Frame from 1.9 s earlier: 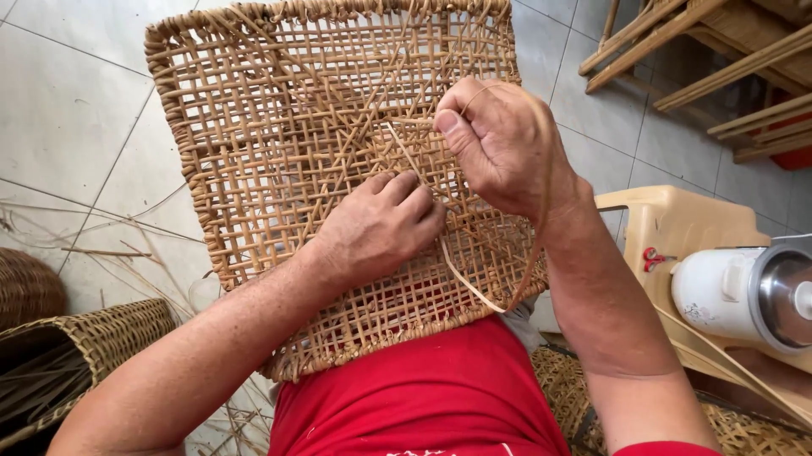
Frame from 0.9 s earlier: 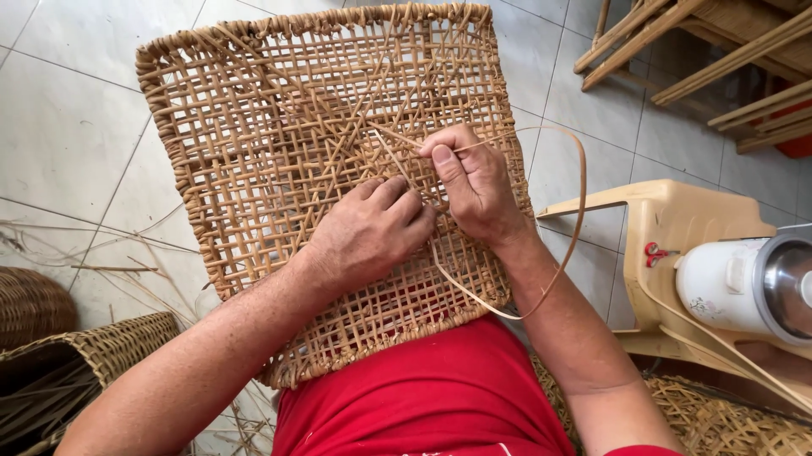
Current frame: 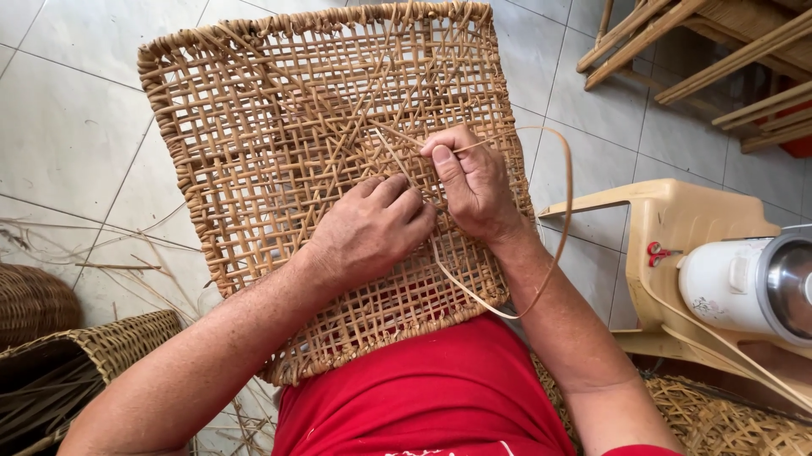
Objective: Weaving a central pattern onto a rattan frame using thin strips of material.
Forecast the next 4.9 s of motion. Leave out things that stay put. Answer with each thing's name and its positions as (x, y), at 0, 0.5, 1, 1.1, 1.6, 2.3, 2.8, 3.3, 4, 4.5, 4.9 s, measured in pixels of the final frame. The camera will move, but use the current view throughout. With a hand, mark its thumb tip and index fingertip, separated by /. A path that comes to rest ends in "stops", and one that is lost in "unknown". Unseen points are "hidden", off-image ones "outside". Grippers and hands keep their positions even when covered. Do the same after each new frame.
long thin rattan strip: (570, 184) (551, 180) (558, 181) (578, 180) (566, 193) (575, 182) (587, 187) (575, 183) (581, 186) (577, 189) (557, 194)
left hand: (418, 220)/(425, 210) (420, 222)/(426, 210) (419, 220)/(426, 209) (420, 221)/(426, 209) (421, 222)/(427, 210) (422, 222)/(427, 209) (422, 221)/(427, 210) (422, 221)/(427, 210) (422, 224)/(427, 209) (376, 167)/(383, 153) (351, 125)/(338, 107)
right hand: (441, 147)/(423, 152) (442, 122)/(425, 139) (429, 133)/(413, 141) (435, 135)/(419, 140) (439, 146)/(420, 145) (440, 133)/(416, 130) (441, 139)/(420, 134) (425, 139)/(408, 135) (423, 145)/(416, 138) (419, 149)/(414, 142) (421, 147)/(416, 145)

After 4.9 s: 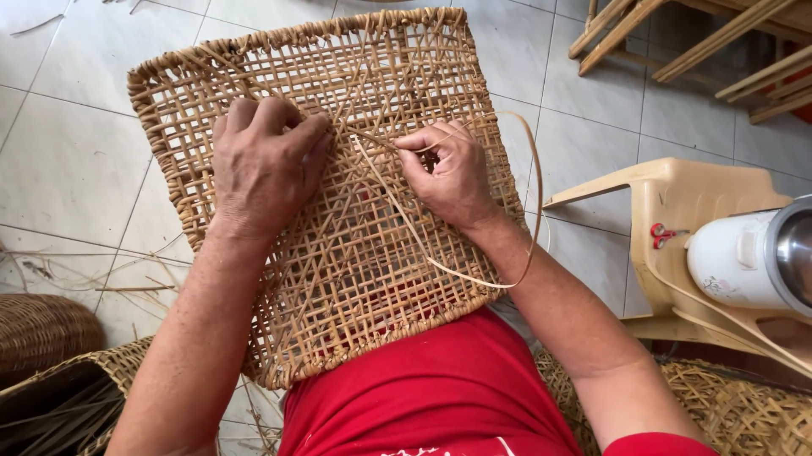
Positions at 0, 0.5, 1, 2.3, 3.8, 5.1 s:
square woven rattan frame: (330, 195) (330, 202) (332, 202) (338, 202) (337, 200) (347, 201)
long thin rattan strip: (539, 187) (550, 190) (508, 233) (459, 159) (337, 113) (289, 72)
left hand: (334, 133)/(320, 117) (346, 125)/(328, 106) (239, 59)/(245, 66) (289, 56)/(264, 78) (230, 8)/(217, 41) (228, 12)/(231, 37)
right hand: (403, 150)/(398, 149) (399, 144)/(396, 138) (365, 133)/(371, 132) (373, 134)/(382, 141) (374, 133)/(376, 136) (383, 129)/(389, 135)

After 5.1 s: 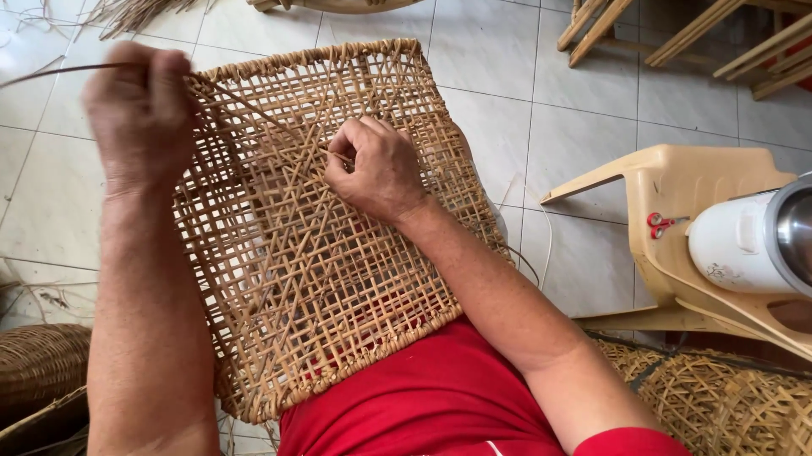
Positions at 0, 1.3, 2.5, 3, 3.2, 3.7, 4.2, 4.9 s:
square woven rattan frame: (307, 223) (308, 218) (296, 236) (296, 236) (296, 236) (296, 236) (296, 236) (309, 232)
long thin rattan strip: (241, 103) (170, 174) hidden (31, 27) (92, 23) (265, 76) (431, 52) (579, 119)
left hand: (178, 51)/(182, 73) (246, 95)/(211, 109) unknown
right hand: (337, 152)/(342, 157) (344, 167)/(326, 155) (318, 105)/(294, 101) (49, 52)/(6, 30) (128, 46)/(88, 37) (224, 112)/(190, 27) (255, 77)/(241, 73) (405, 26)/(378, 28)

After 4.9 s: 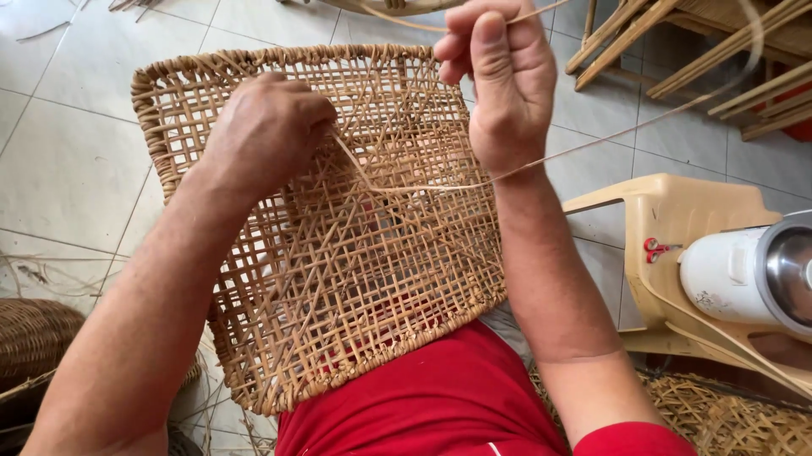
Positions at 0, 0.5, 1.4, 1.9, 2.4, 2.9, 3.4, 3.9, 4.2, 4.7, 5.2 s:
long thin rattan strip: (622, 132) (500, 81) (580, 123) (543, 123) (556, 108) (579, 112) (535, 109) (480, 90) (487, 118) (359, 185) (457, 92)
left hand: (335, 120)/(329, 127) (311, 85)/(315, 87) (397, 218)/(394, 159) (386, 219)/(393, 162) (387, 215)/(393, 162) (388, 215)/(394, 164) (389, 219)/(393, 165) (389, 216)/(391, 165) (390, 214)/(392, 164) (389, 218)/(403, 168) (387, 217)/(390, 164)
right hand: (489, 24)/(456, 25) (450, 109)/(432, 108) (425, 118)/(406, 121) (407, 120)/(393, 124) (407, 112)/(393, 120) (415, 110)/(399, 116) (398, 113)/(389, 122) (375, 107)/(371, 117) (388, 116)/(382, 120) (342, 139)/(365, 129) (377, 115)/(371, 124)

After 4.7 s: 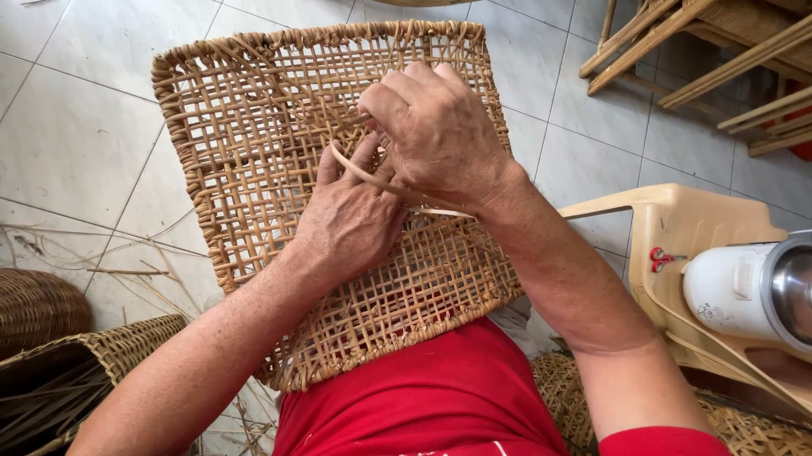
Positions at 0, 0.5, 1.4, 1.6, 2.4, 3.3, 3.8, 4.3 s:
long thin rattan strip: (374, 181) (485, 80) (582, 86) (582, 89) (330, 78) (405, 100) (250, 22) outside
left hand: (406, 211)/(423, 159) (404, 210)/(409, 155) (342, 134)/(366, 84) (349, 108)/(340, 81) (275, 39)/(270, 48) outside unknown
right hand: (358, 132)/(382, 121) (396, 104)/(390, 113) (428, 97)/(410, 99) (429, 100)/(409, 97) (376, 105)/(365, 91) (366, 103)/(358, 88) (377, 116)/(357, 92) (371, 119)/(354, 97)

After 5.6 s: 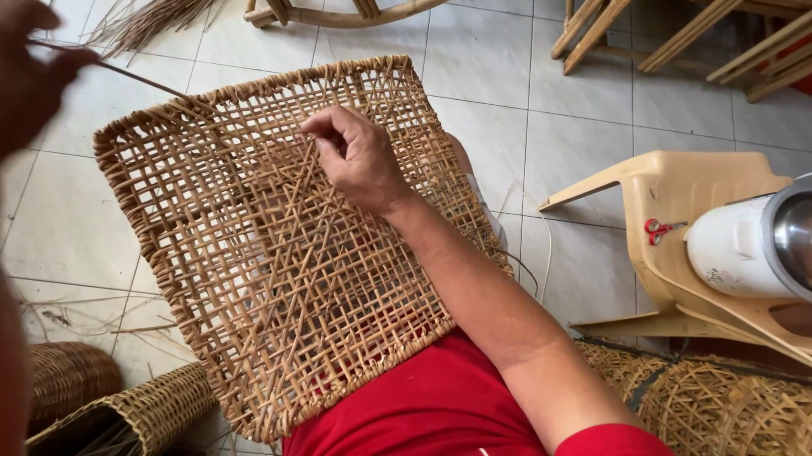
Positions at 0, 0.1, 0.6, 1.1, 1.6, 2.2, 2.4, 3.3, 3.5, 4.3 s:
square woven rattan frame: (302, 238) (306, 234) (309, 231) (309, 236) (314, 233) (349, 222) (346, 224) (329, 233) stops
long thin rattan strip: (140, 79) (162, 80) (55, 172) (64, 163) (53, 170) (64, 268) (86, 282) hidden hidden hidden
left hand: (95, 49)/(92, 32) (186, 93)/(158, 61) (252, 125)/(225, 111) (255, 104)/(227, 96) (247, 105)/(200, 116) (214, 115)/(183, 129) (221, 121)/(189, 131) (222, 130)/(205, 137) (219, 129)/(196, 143) (219, 118)/(194, 135)
right hand: (321, 140)/(306, 133) (325, 138)/(312, 130) (312, 144)/(310, 142) (302, 137)/(310, 142) (344, 109)/(349, 94) (410, 120)/(431, 59) (410, 111)/(419, 70) (282, 135)/(245, 108) (285, 129)/(240, 99) (283, 150)/(257, 108)

